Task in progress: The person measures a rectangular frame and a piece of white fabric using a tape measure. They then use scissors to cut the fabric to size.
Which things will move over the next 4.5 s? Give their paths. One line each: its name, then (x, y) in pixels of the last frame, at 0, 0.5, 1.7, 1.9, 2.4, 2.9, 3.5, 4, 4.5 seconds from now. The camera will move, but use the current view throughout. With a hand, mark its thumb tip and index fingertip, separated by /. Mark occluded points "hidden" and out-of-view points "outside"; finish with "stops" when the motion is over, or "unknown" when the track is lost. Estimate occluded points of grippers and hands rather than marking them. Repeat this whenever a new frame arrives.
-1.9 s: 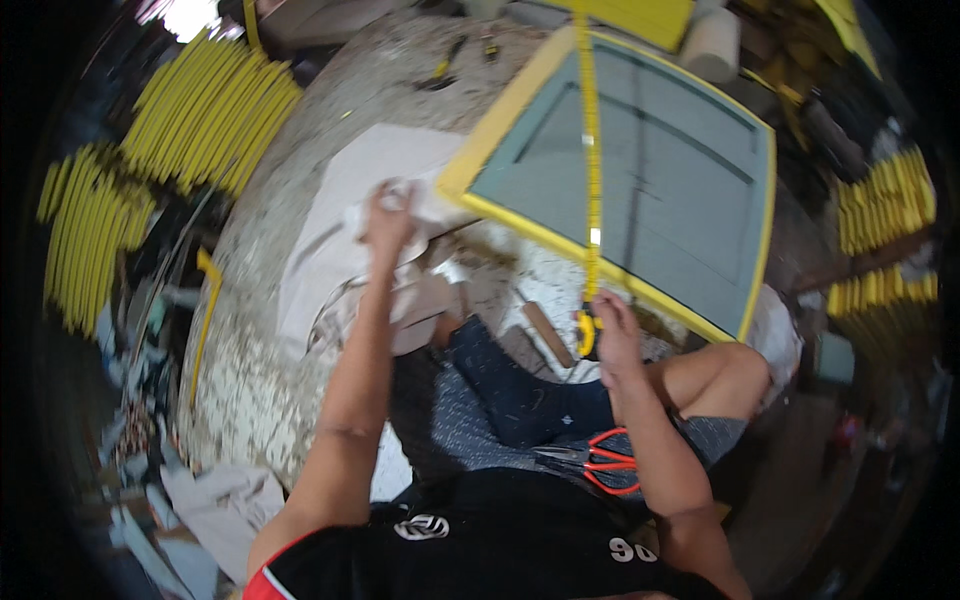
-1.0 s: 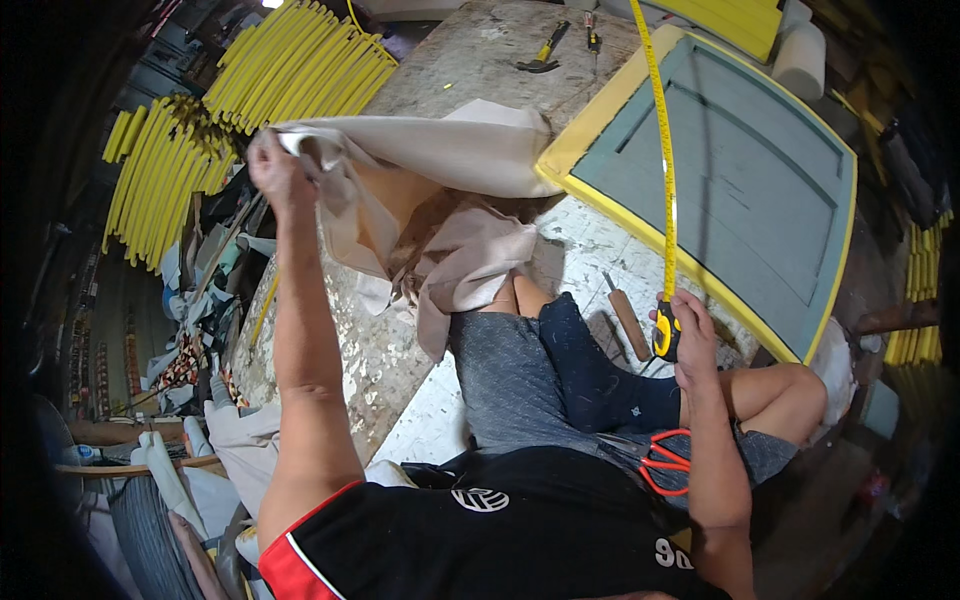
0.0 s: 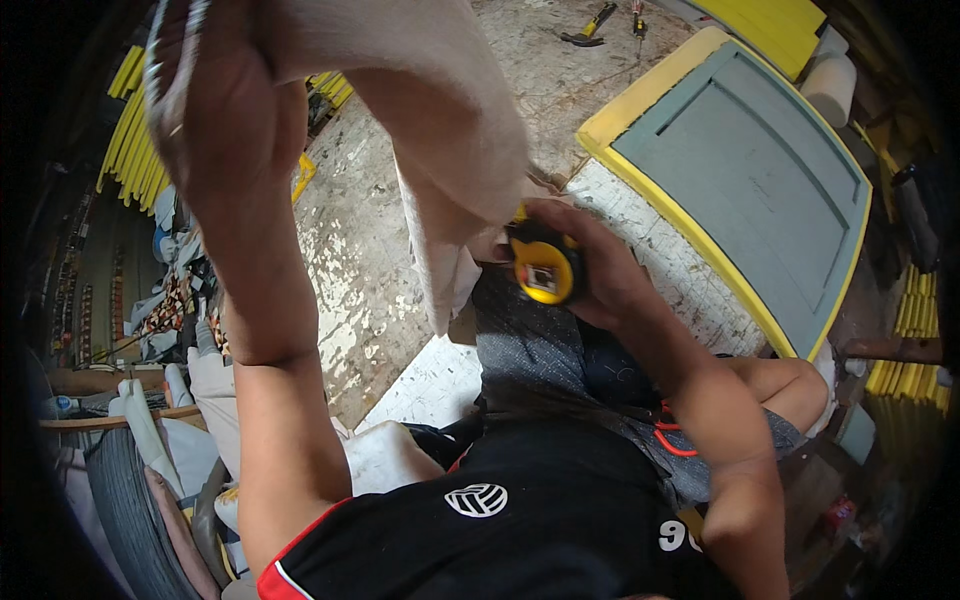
yellow and black tape measure: (546, 267) (552, 162) (518, 163) (574, 152) (504, 240) (562, 160) (492, 297) (489, 245) (511, 253)
rectangular white fabric piece: (442, 127) (309, 194) (265, 228) (287, 232) (291, 252) (278, 298) (322, 353) (405, 337) (433, 327)
left hand: (234, 0)/outside (107, 182)/(140, 105) (90, 278)/(97, 208) (106, 280)/(115, 225) (116, 300)/(118, 278) (121, 365)/(125, 358) (200, 450)/(198, 439) (304, 512)/(338, 505) (334, 530)/(352, 534)
right hand: (554, 207)/(515, 213) (558, 106)/(516, 125) (529, 115)/(506, 125) (578, 108)/(555, 118) (515, 198)/(482, 212) (563, 120)/(540, 130) (499, 247)/(466, 266) (481, 205)/(459, 219) (509, 209)/(469, 217)

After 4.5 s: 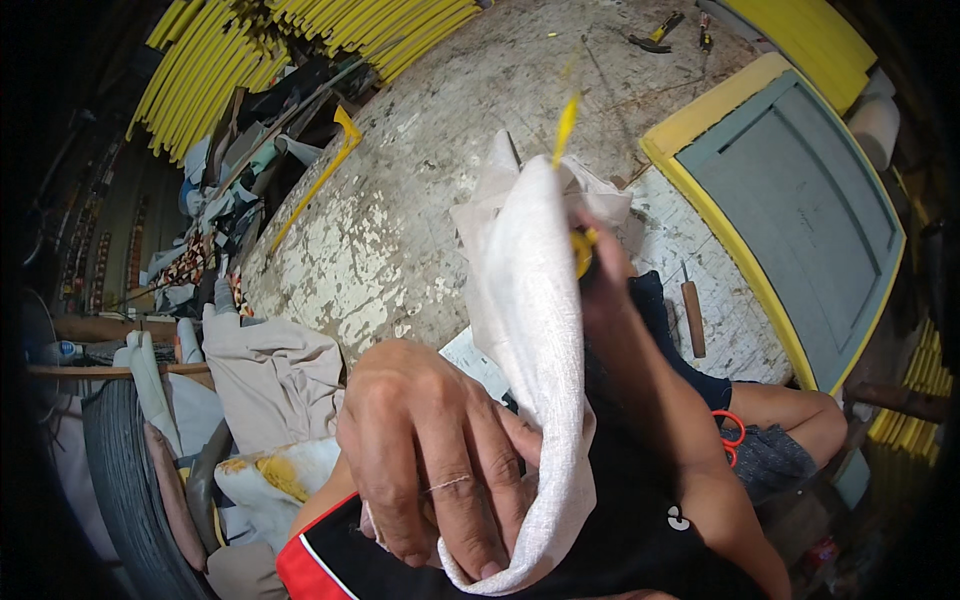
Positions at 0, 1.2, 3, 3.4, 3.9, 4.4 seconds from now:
yellow and black tape measure: (581, 252) (731, 405) hidden (644, 128) (740, 263) (762, 325)
rectangular white fabric piece: (537, 330) (616, 272) (412, 12) (458, 142) (467, 161) (467, 161)
frayed white fabric scrap: (607, 207) (607, 207) (607, 207) (607, 207) (607, 207) (588, 205)
left hand: (393, 547)/(411, 550) (589, 214)/(582, 196) (157, 152)/(168, 132) (380, 246)/(395, 249) (502, 244)/(490, 226) (538, 210)/(540, 196)
right hand: (583, 206)/(543, 208) (740, 374)/(728, 370) outside (634, 97)/(630, 105) (730, 228)/(729, 242) (763, 297)/(760, 303)

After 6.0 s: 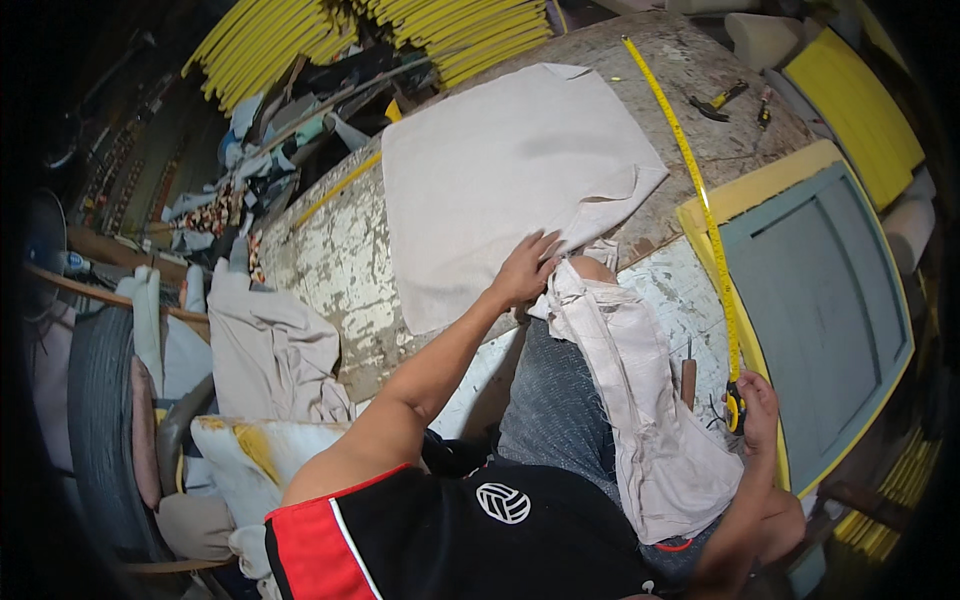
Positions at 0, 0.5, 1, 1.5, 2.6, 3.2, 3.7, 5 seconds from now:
yellow and black tape measure: (735, 408) (714, 399) (719, 400) (714, 402) (675, 338) (638, 307) (633, 303) (630, 301)
rectangular white fabric piece: (502, 187) (502, 187) (502, 187) (507, 191) (519, 202) stops
frayed white fabric scrap: (645, 397) (643, 398) (626, 419) (583, 429) stops
left hand: (558, 258)/(557, 243) (554, 309)/(542, 307) (518, 377)/(521, 374) (594, 201)/(588, 189) (559, 247)/(540, 214) (582, 196)/(574, 176) (587, 199)/(580, 177) (589, 199)/(580, 177)
right hand: (741, 380)/(735, 377) (718, 373)/(712, 369) (727, 374)/(720, 368) (722, 378)/(718, 370) (671, 308)/(666, 310) (637, 281)/(635, 286) (631, 278)/(630, 282) (627, 276)/(630, 282)

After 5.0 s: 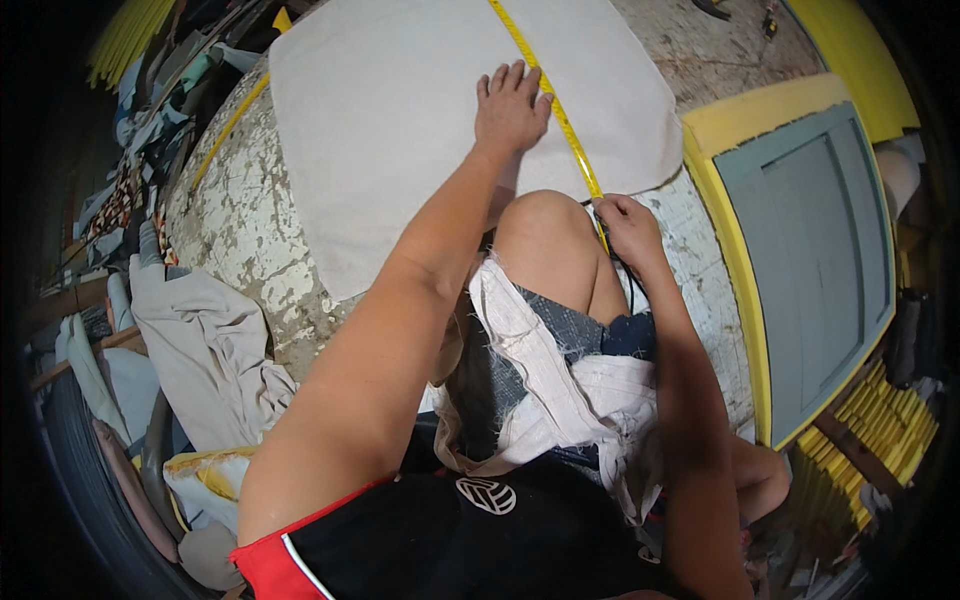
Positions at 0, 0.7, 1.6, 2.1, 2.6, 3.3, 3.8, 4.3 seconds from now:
yellow and black tape measure: (605, 232) (622, 252) stops
right hand: (603, 203)/(604, 205) (606, 245)/(615, 235) (605, 248)/(607, 222) stops

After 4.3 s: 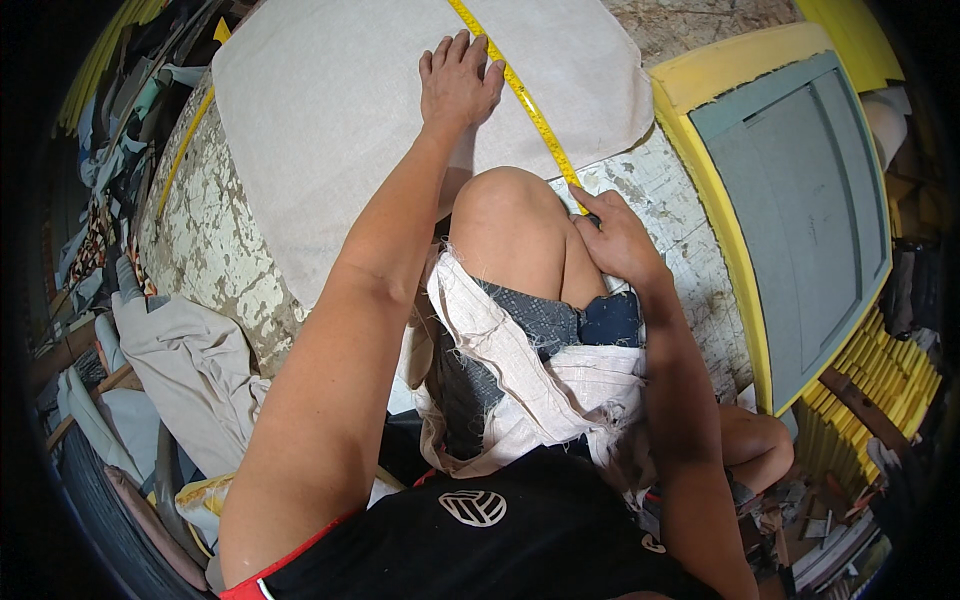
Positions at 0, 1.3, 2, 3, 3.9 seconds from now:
yellow and black tape measure: (591, 219) (625, 260) (680, 323) (690, 309) (682, 308)
right hand: (580, 219)/(578, 190) (623, 225)/(619, 211) (715, 305)/(704, 296) (728, 287)/(704, 292) (713, 288)/(698, 285)

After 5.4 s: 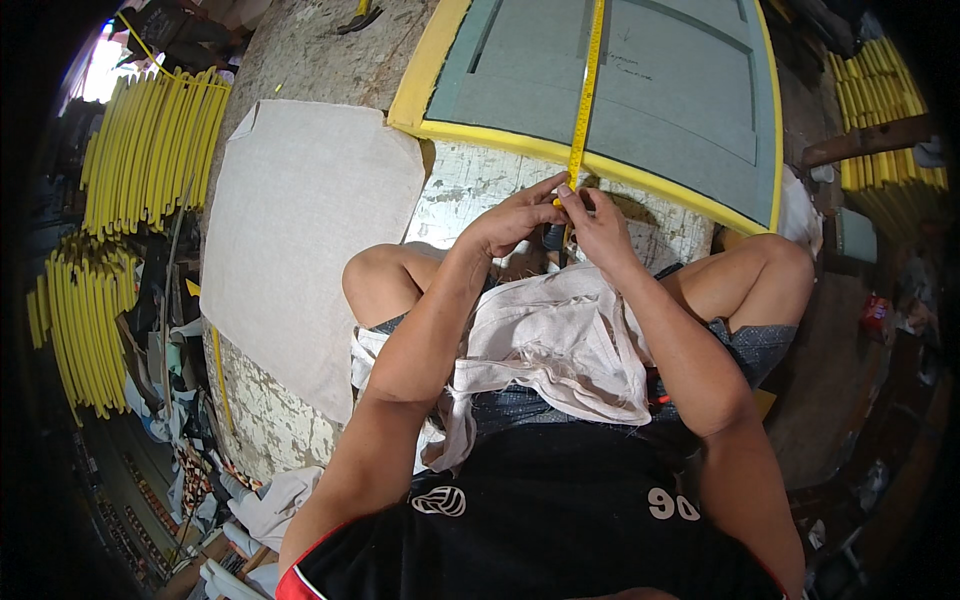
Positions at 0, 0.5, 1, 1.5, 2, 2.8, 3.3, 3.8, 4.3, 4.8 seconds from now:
yellow and black tape measure: (557, 229) (556, 231) (556, 231) (556, 231) (555, 232) (554, 233) (554, 226) (524, 228) (396, 148) (335, 101)
left hand: (564, 213)/(566, 179) (563, 215)/(565, 178) (565, 215)/(565, 177) (564, 216)/(565, 178) (563, 217)/(569, 180) (564, 216)/(569, 178) (560, 194)/(562, 173) (544, 198)/(550, 197) (423, 150)/(425, 147) (343, 110)/(339, 109)
right hand: (564, 189)/(570, 203) (563, 190)/(568, 205) (564, 190)/(569, 206) (563, 190)/(568, 204) (563, 192)/(568, 207) (558, 192)/(565, 202) (563, 194)/(570, 189) (553, 219)/(562, 199) (639, 164)/(643, 154) (628, 155)/(623, 145)

